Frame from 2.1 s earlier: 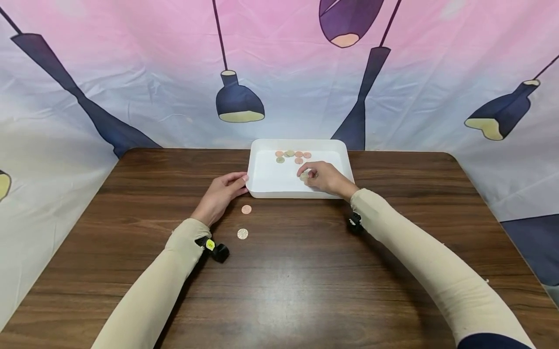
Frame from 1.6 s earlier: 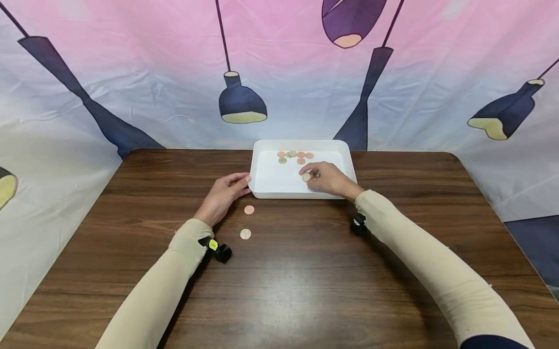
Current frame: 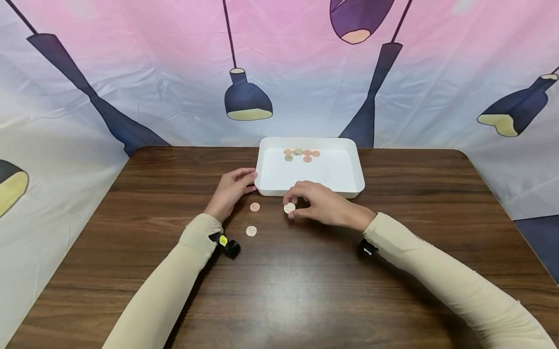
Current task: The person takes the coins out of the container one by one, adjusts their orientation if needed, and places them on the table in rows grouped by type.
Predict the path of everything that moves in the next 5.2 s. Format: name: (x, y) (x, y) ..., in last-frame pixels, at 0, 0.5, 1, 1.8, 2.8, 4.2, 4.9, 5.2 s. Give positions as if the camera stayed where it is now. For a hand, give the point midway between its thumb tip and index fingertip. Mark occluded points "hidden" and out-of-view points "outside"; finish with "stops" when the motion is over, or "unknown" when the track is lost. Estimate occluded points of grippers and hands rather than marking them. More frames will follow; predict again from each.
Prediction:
pale gold coin: (289, 207) (285, 220) (278, 226) (275, 231) (278, 232) stops
copper coin: (315, 153) (315, 153) (315, 153) (315, 153) (315, 153) (315, 154) (312, 170) (311, 176)
right hand: (279, 212) (275, 225) (269, 232) (265, 237) (270, 236) (313, 158) (307, 173) (307, 176)

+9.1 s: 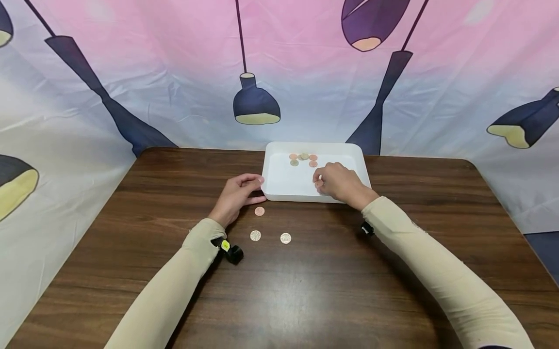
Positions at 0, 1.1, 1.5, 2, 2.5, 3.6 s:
copper coin: (318, 184) (290, 206) (284, 212) stops
right hand: (311, 185) (281, 209) (274, 209) (279, 213) stops

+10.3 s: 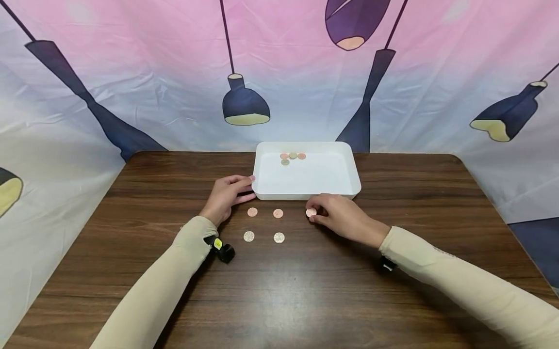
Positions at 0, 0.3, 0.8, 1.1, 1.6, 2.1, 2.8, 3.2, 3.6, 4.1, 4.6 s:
pale gold coin: (293, 155) (293, 155) (293, 155) (293, 155) (293, 155) (293, 155) (293, 155) (293, 155) (293, 155) (293, 156) (298, 166)
right hand: (302, 216) (301, 215) (302, 214) (300, 215) (300, 214) (299, 214) (300, 213) (306, 197) (303, 170) (288, 161) (293, 171)

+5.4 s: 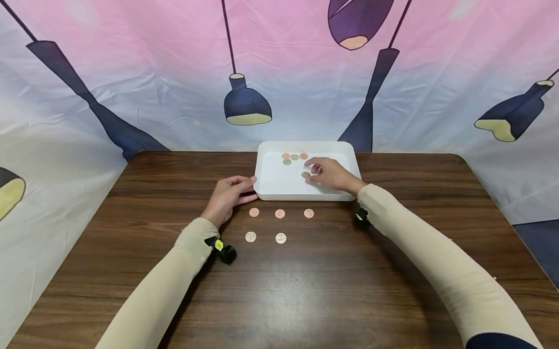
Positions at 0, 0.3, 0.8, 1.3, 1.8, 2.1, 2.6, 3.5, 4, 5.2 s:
pale gold coin: (306, 174) (306, 174) (305, 174) (305, 176) (305, 177) (306, 177) (317, 176) (315, 222) (311, 235) (312, 238)
right hand: (300, 172) (299, 176) (298, 177) (297, 178) (297, 179) (298, 179) (308, 177) (306, 226) (301, 239) (305, 239)

